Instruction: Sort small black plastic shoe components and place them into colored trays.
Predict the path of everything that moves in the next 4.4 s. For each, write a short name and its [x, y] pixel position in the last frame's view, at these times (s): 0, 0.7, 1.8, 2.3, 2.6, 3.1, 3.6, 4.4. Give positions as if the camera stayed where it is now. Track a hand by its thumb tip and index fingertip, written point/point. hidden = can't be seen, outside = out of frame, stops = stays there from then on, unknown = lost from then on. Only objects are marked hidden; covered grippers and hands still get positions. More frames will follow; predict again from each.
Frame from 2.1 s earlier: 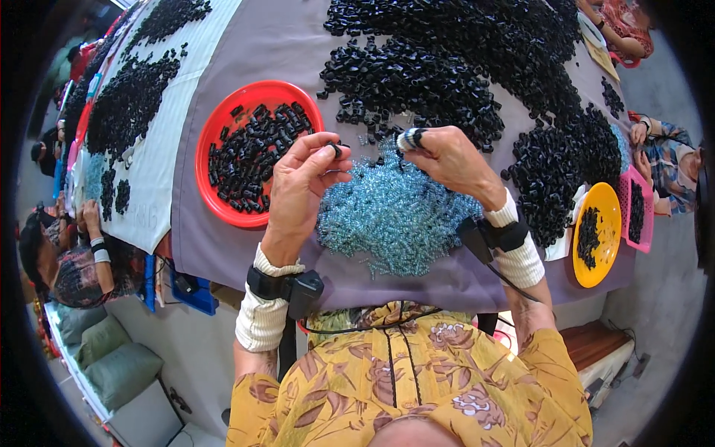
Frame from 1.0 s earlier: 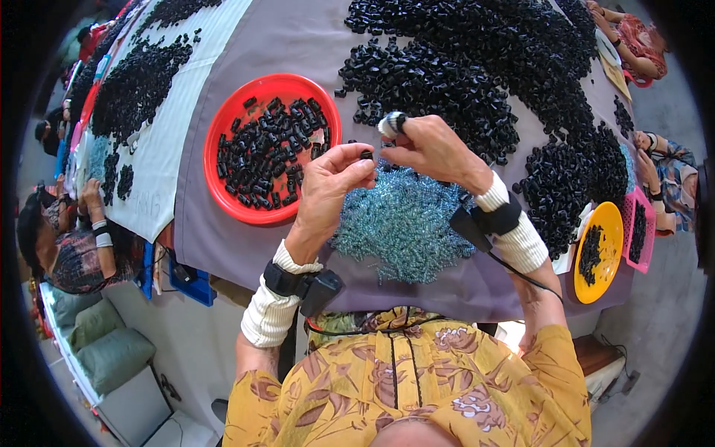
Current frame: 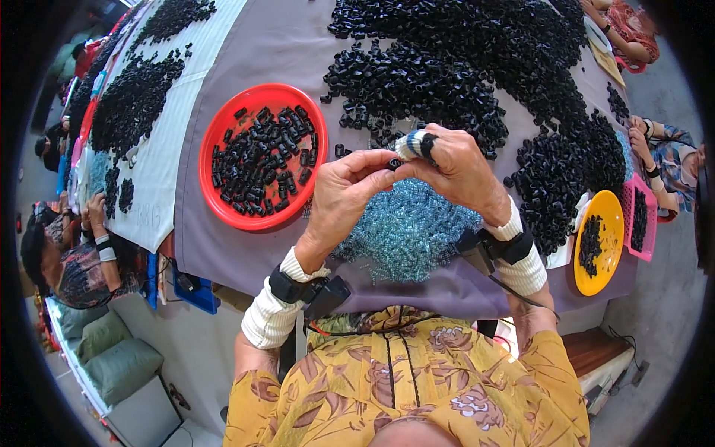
small black plastic shell: [394, 164] [373, 155] [362, 145] [379, 146] [387, 146] [398, 148] [397, 152] [400, 159]
small black plastic cap: hidden hidden [373, 153] [391, 152] [402, 139] [405, 145] [405, 148] [406, 156]
left hand: [392, 174]/[394, 156] [375, 166]/[376, 149] [357, 149]/[361, 139] [376, 151]/[379, 142] [386, 154]/[389, 139] [397, 157]/[399, 143] [396, 160]/[400, 143] [395, 167]/[400, 153]
right hand: [400, 171]/[413, 159] [384, 155]/[403, 143] [379, 151]/[399, 145] [396, 160]/[406, 154] [408, 147]/[412, 140] [409, 151]/[412, 140] [411, 157]/[418, 149] [423, 167]/[420, 163]

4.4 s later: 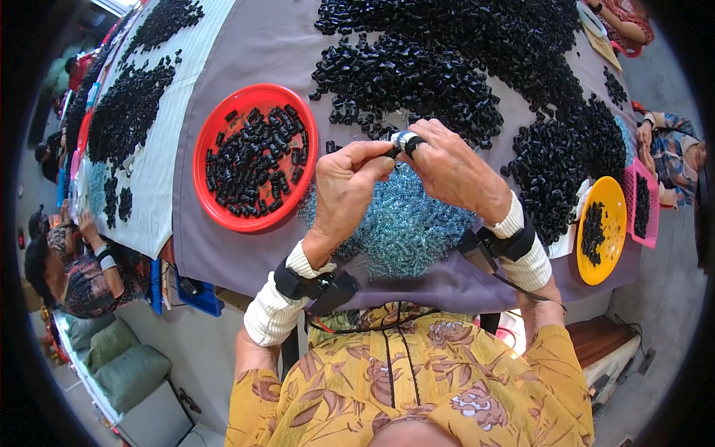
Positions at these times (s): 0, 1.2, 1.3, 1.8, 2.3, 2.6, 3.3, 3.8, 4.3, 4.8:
small black plastic shell: [391, 153] [405, 158] [407, 161] hidden hidden hidden hidden hidden hidden hidden
small black plastic shell: [331, 146] [331, 146] [331, 146] [331, 146] [331, 146] [333, 155] [340, 176] [344, 190] [345, 204] [351, 208]
left hand: [386, 161]/[390, 146] [379, 148]/[397, 158] [385, 153]/[403, 161] [286, 139]/[305, 142] [330, 150]/[326, 136] [336, 149]/[331, 134] [341, 145]/[333, 137] [346, 194]/[346, 181] [347, 212]/[352, 199] [354, 215]/[357, 201]
right hand: [415, 159]/[411, 156] [397, 174]/[423, 163] [398, 175]/[422, 165] [407, 156]/[433, 149] [400, 147]/[422, 143] [403, 147]/[424, 144] [393, 153]/[410, 150] [379, 162]/[389, 155] [405, 208]/[402, 200] [395, 222]/[397, 207]

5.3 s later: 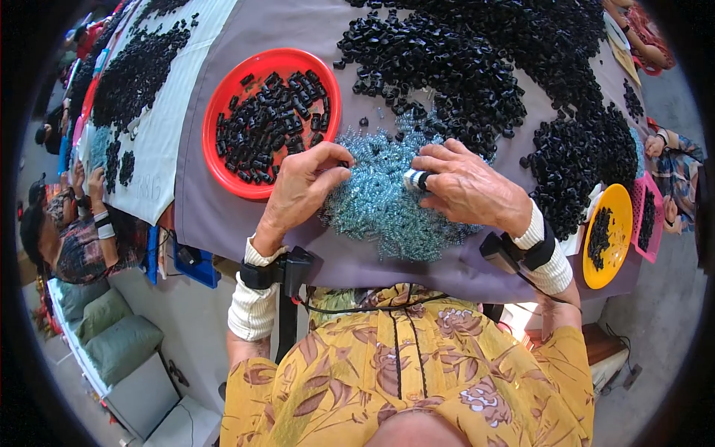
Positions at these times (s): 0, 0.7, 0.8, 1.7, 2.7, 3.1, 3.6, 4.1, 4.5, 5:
small black plastic shell: [343, 164] [366, 173] [370, 172] [395, 165] [427, 177] [386, 144] [365, 131] [408, 128] [421, 128] [370, 132]
small black plastic cap: hidden hidden hidden hidden hidden hidden hidden [419, 135] [431, 136] [422, 164]
left hand: [344, 174]/[346, 163] [366, 183]/[369, 169] [370, 179]/[374, 166] [391, 174]/[395, 162] [426, 184]/[429, 172] [387, 156]/[389, 143] [369, 139]/[368, 123] [408, 135]/[411, 125] [423, 136]/[423, 123] [374, 141]/[370, 124]
right hand: [428, 209]/[435, 195] [409, 207]/[416, 181] [405, 204]/[411, 177] [446, 163]/[455, 150] [467, 172]/[477, 162] [425, 125]/[431, 124] [409, 133]/[413, 126] [421, 147]/[417, 119] [430, 146]/[429, 125] [423, 175]/[429, 160]

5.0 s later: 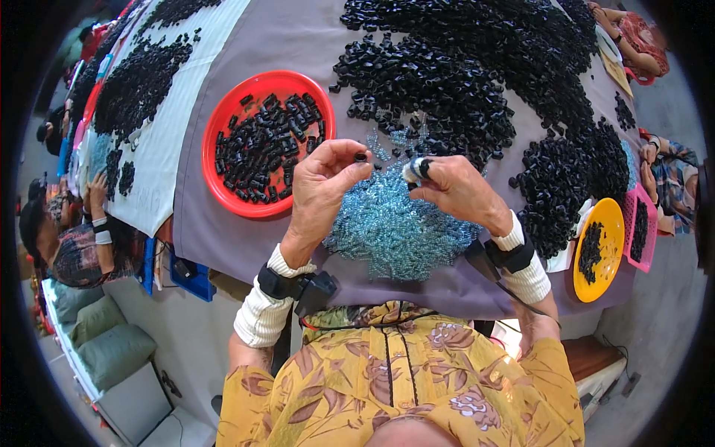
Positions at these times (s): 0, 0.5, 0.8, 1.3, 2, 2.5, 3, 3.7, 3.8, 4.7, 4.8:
small black plastic shell: [361, 156] [342, 150] [347, 152] [382, 139] [395, 140] [406, 146] [401, 148] [357, 137] [360, 141] [355, 142] [371, 144]
small black plastic cap: [411, 186] [397, 185] hidden hidden hidden hidden hidden hidden hidden hidden hidden
left hand: [364, 165]/[361, 148] [344, 156]/[344, 143] [348, 159]/[349, 146] [381, 144]/[385, 131] [398, 144]/[399, 132] [408, 154]/[411, 137] [402, 154]/[405, 137] [354, 141]/[357, 131] [357, 146]/[361, 133] [353, 148]/[357, 137] [369, 147]/[374, 139]
right hand: [411, 196]/[417, 182] [400, 154]/[406, 150] [389, 158]/[398, 152] [395, 150]/[402, 142] [415, 152]/[413, 136] [414, 148]/[415, 130] [416, 158]/[418, 150] [406, 169]/[412, 165] [409, 167]/[415, 164] [387, 159]/[402, 156] [394, 155]/[402, 154]

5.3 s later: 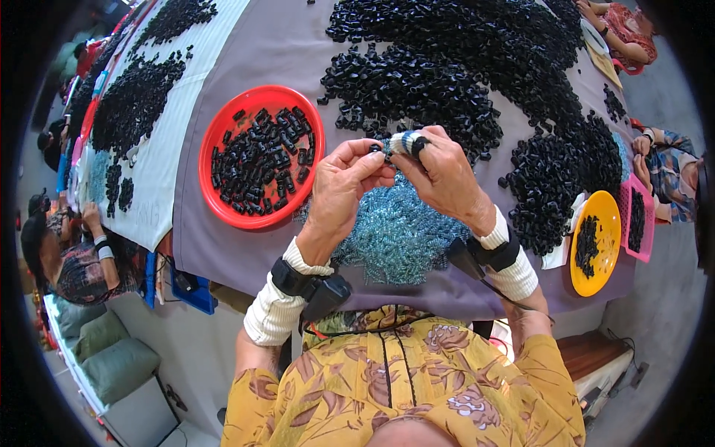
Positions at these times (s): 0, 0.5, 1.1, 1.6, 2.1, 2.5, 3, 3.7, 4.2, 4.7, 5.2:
small black plastic shell: [375, 149] [386, 149] [391, 148] [391, 152] [395, 151] [396, 154] [396, 160] [397, 159] [397, 153] [399, 152] [402, 160]
small black plastic cap: [389, 159] [398, 151] [405, 144] [399, 149] [403, 148] [403, 152] [401, 158] [402, 157] [402, 149] [397, 145] [403, 153]
left hand: [373, 153]/[379, 145] [386, 154]/[392, 145] [390, 156]/[394, 139] [392, 160]/[395, 140] [392, 161]/[397, 144] [392, 162]/[398, 146] [388, 167]/[396, 152] [390, 166]/[397, 151] [390, 159]/[396, 147] [384, 154]/[398, 153] [386, 156]/[401, 160]
right hand: [395, 162]/[402, 154] [402, 160]/[404, 152] [409, 153]/[414, 140] [406, 156]/[407, 143] [412, 160]/[416, 148] [418, 168]/[419, 161] [416, 170]/[417, 167] [414, 169]/[415, 164] [406, 160]/[412, 151] [390, 169]/[411, 153] [389, 172]/[413, 161]

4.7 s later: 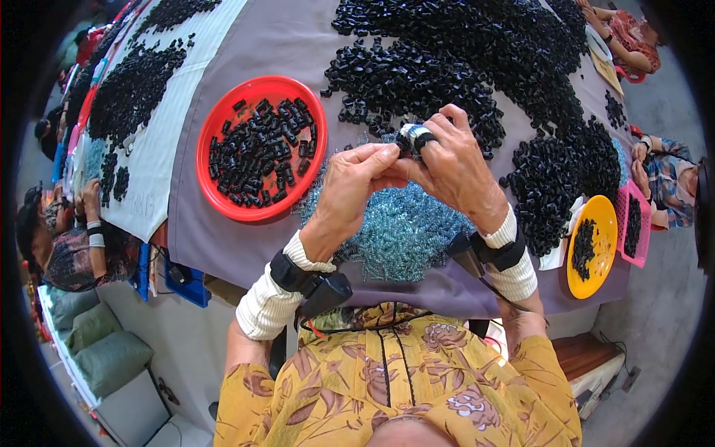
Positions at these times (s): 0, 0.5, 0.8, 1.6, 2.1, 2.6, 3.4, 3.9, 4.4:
small black plastic shell: hidden hidden hidden hidden hidden hidden [374, 129] [349, 142] [372, 159]
left hand: [388, 149]/[403, 149] [391, 151]/[405, 156] [388, 146]/[403, 157] [364, 147]/[381, 157] [272, 141]/[291, 149] [390, 150]/[392, 134] [367, 135]/[374, 120] [343, 144]/[350, 138] [370, 162]/[375, 158]
right hand: [394, 164]/[415, 150] [393, 168]/[417, 157] [396, 165]/[419, 156] [396, 165]/[423, 156] [418, 145]/[432, 144] [411, 129]/[421, 126] [380, 128]/[400, 130] [408, 155]/[409, 154] [415, 149]/[423, 149]

